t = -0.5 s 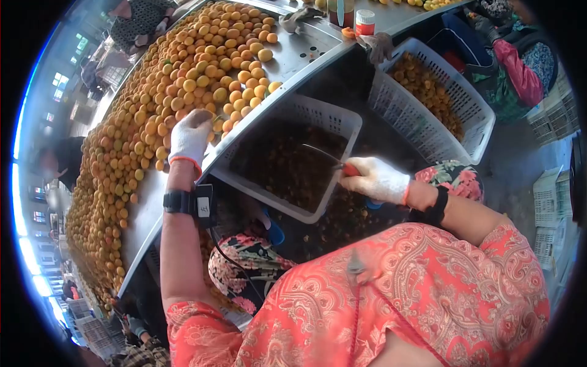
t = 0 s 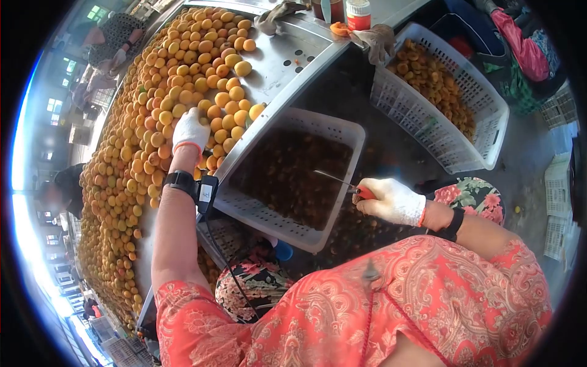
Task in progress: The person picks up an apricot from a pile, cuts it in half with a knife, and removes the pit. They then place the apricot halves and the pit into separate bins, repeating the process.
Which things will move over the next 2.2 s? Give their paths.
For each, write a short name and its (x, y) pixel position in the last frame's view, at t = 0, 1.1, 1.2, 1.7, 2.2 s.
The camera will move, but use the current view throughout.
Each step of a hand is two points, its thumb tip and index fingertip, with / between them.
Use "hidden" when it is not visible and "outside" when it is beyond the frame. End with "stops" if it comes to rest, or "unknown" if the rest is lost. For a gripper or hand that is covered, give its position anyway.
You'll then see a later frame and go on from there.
small knife with red handle: (349, 184) (315, 315) (318, 313) (321, 309) (324, 308)
yellow apricot: hidden (290, 347) (294, 347) (303, 348) (302, 324)
left hand: (204, 123)/(198, 112) (301, 366)/(272, 320) (304, 365)/(275, 321) (306, 366)/(286, 323) (286, 340)/(292, 304)
right hand: (359, 207)/(360, 198) (339, 329)/(344, 314) (340, 327)/(347, 313) (337, 328)/(341, 308) (336, 321)/(338, 294)

